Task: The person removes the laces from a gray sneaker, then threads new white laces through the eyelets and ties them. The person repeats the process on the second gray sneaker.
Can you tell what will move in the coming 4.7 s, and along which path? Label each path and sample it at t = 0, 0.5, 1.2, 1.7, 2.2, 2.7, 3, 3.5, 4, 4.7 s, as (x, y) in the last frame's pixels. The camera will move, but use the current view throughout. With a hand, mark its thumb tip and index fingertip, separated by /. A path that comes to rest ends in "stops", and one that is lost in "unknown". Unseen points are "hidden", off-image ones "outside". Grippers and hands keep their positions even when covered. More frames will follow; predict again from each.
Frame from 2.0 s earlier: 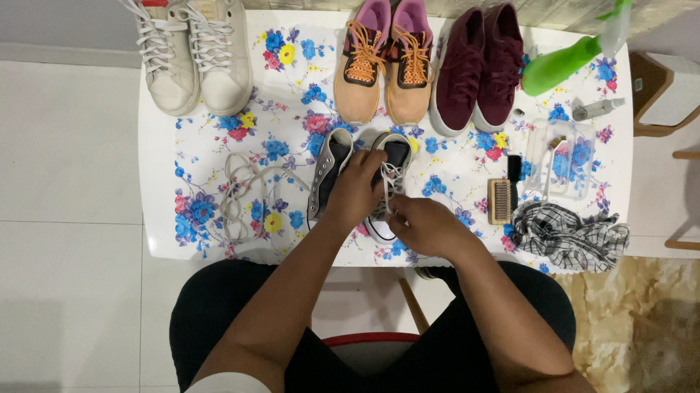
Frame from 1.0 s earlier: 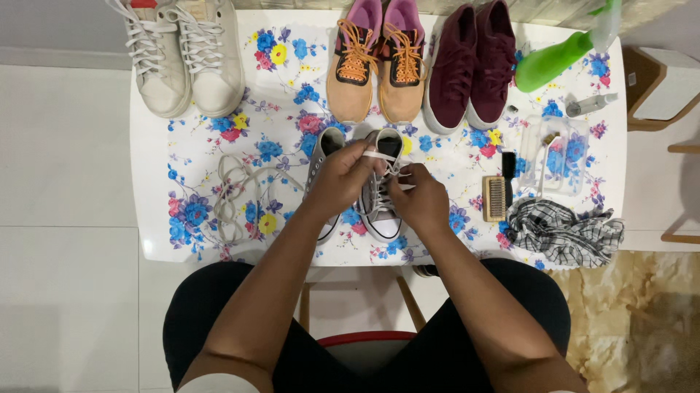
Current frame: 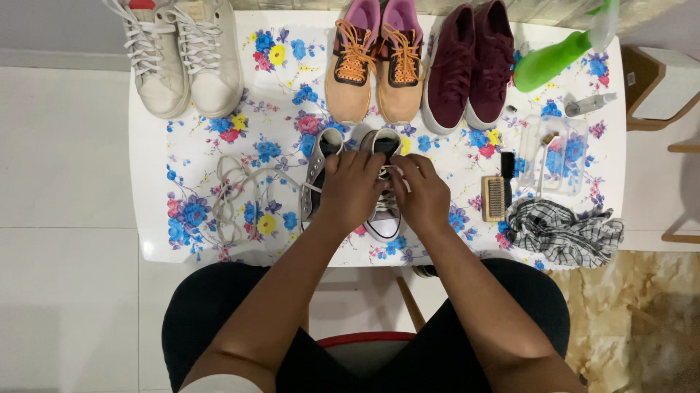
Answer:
left hand: (386, 182)/(381, 161) (379, 181)/(374, 154) (378, 175)/(375, 153) (377, 177)/(374, 152) (382, 173)/(384, 151) (384, 172)/(385, 170) (387, 186)/(380, 184) (376, 206)/(370, 202) (378, 201)/(389, 193) (386, 191)/(397, 153)
right hand: (397, 169)/(395, 159) (411, 164)/(411, 167) (395, 166)/(394, 162) (420, 156)/(418, 155) (412, 170)/(417, 159) (395, 175)/(401, 173) (405, 173)/(407, 178) (408, 172)/(410, 177) (410, 171)/(412, 178) (414, 167)/(419, 168)

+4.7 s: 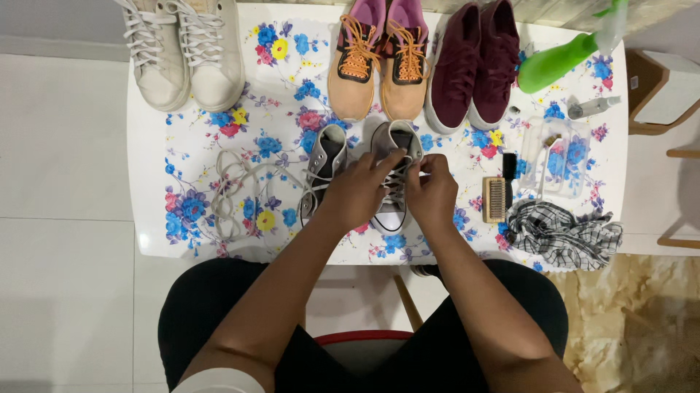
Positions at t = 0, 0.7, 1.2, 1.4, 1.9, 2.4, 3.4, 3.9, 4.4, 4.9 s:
white shoelace: (395, 180) (392, 176) (395, 178) (391, 176) (398, 169) (396, 178) (391, 181) (391, 180) (390, 180) (380, 171)
left hand: (388, 188)/(400, 151) (385, 179)/(383, 140) (383, 180)/(379, 142) (378, 175)/(382, 138) (382, 179)/(381, 139) (383, 181)/(384, 136) (380, 174)/(375, 173) (379, 175)/(379, 164) (382, 174)/(388, 169) (312, 119)/(328, 121)
right hand: (417, 165)/(421, 167) (409, 164)/(409, 161) (429, 187)/(436, 190) (415, 169)/(413, 162) (437, 161)/(435, 157) (421, 171)/(427, 152) (417, 165)/(419, 170) (420, 166)/(420, 172) stops

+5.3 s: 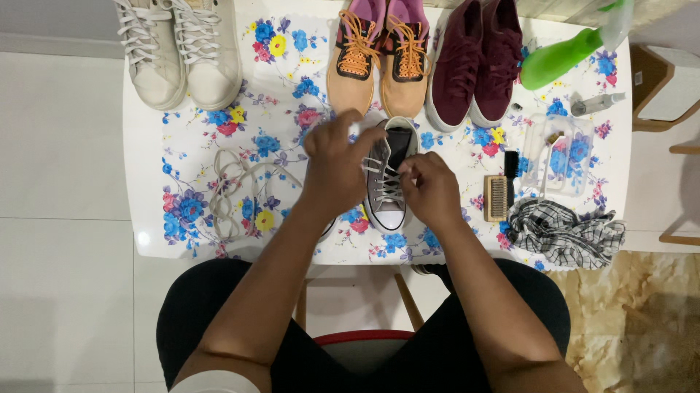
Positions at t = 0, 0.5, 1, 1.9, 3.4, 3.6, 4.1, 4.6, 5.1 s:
white shoelace: (385, 180) (391, 182) (392, 183) (391, 185) (397, 190) (400, 193) (390, 195) (396, 189) (383, 191)
left hand: (336, 160)/(368, 127) (381, 184)/(395, 143) (380, 188)/(393, 142) (382, 186)/(390, 136) (383, 194)/(383, 193) (391, 205)/(391, 193) (374, 239)/(369, 231) (390, 185)/(386, 170) (349, 205)/(348, 207)
right hand: (411, 169)/(411, 169) (404, 174)/(403, 172) (408, 180)/(409, 184) (407, 181)/(412, 167) (422, 168)/(423, 178) (424, 168)/(419, 181) (427, 166)/(418, 177) (414, 168)/(405, 175) (415, 167)/(409, 174)

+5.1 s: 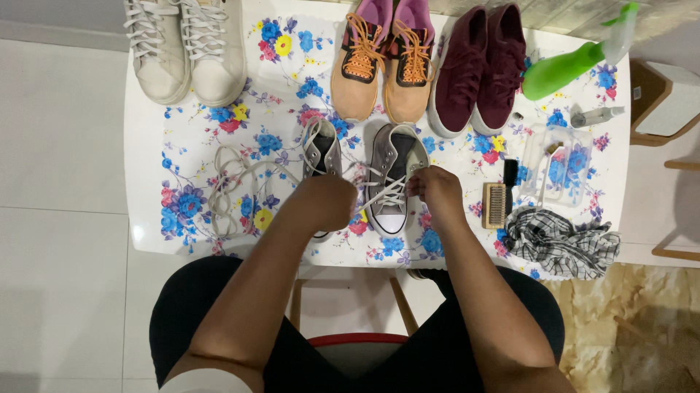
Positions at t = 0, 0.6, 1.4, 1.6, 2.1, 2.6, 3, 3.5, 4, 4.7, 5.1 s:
white shoelace: (383, 194) (391, 194) (391, 193) (391, 193) (397, 189) (386, 193) (403, 188) (387, 194) (400, 188) (397, 191) (397, 196)
left hand: (348, 207)/(348, 209) (385, 195)/(385, 157) (381, 203)/(400, 152) (381, 205)/(398, 151) (384, 204)/(398, 148) (385, 203)/(397, 147) (386, 204)/(398, 148) (384, 203)/(398, 149) (383, 203)/(396, 147) (385, 203)/(398, 148) (389, 206)/(403, 153)
right hand: (416, 172)/(410, 179) (395, 191)/(392, 182) (406, 191)/(407, 187) (408, 190)/(409, 185) (423, 189)/(433, 190) (399, 198)/(403, 188) (451, 197)/(458, 195) (395, 189)/(399, 185) (435, 191)/(440, 187) (425, 190)/(425, 184) (447, 181)/(463, 163)

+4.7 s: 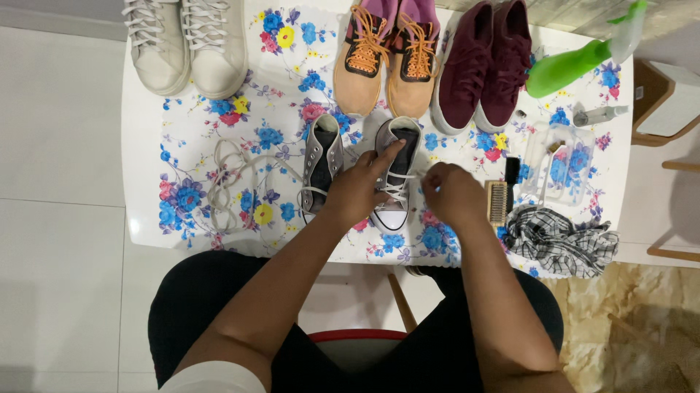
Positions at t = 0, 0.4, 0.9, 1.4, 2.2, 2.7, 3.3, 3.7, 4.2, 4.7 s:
white shoelace: (398, 186) (398, 191) (394, 195) (393, 191) (398, 181) (370, 176) (387, 194) (397, 189) (391, 188) (388, 190)
left hand: (387, 198)/(401, 142) (390, 201)/(405, 148) (390, 189)/(385, 186) (376, 190)/(372, 179) (381, 148)/(384, 156) (302, 85)/(314, 113) (376, 176)/(393, 157) (386, 201)/(391, 178) (384, 200)/(390, 175) (384, 198)/(395, 152)
right hand: (427, 185)/(426, 179) (449, 176)/(465, 159) (413, 175)/(413, 185) (424, 171)/(418, 184) (426, 172)/(418, 183) (422, 173)/(416, 183) (390, 194)/(394, 186) (418, 188)/(426, 186) (398, 190)/(399, 183) (395, 188)/(399, 180)

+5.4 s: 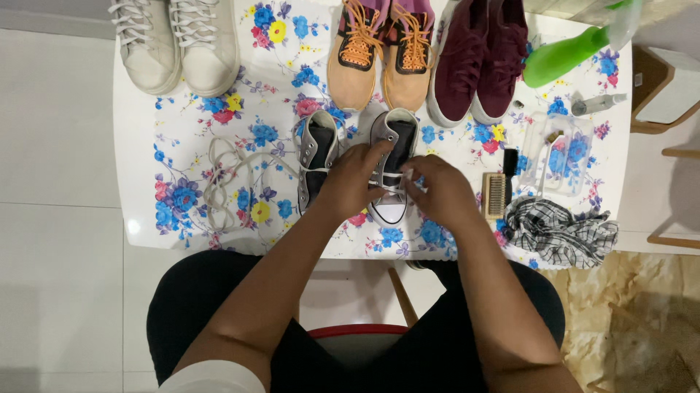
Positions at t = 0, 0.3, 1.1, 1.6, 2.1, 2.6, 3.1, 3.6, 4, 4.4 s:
white shoelace: (390, 183) (387, 185) (406, 185) (392, 189) (395, 186) (386, 193) (397, 189) stops
left hand: (382, 194)/(392, 145) (381, 192)/(392, 145) (384, 194)/(397, 167) (381, 192)/(375, 190) (384, 187)/(396, 170) (363, 212)/(360, 214) (388, 198)/(391, 182) (389, 206)/(385, 197) (370, 187)/(380, 181) (381, 216)/(378, 197)
right hand: (410, 185)/(410, 173) (400, 184)/(399, 177) (465, 180)/(474, 177) (409, 176)/(413, 180) (412, 174)/(413, 186) (416, 172)/(413, 185) stops

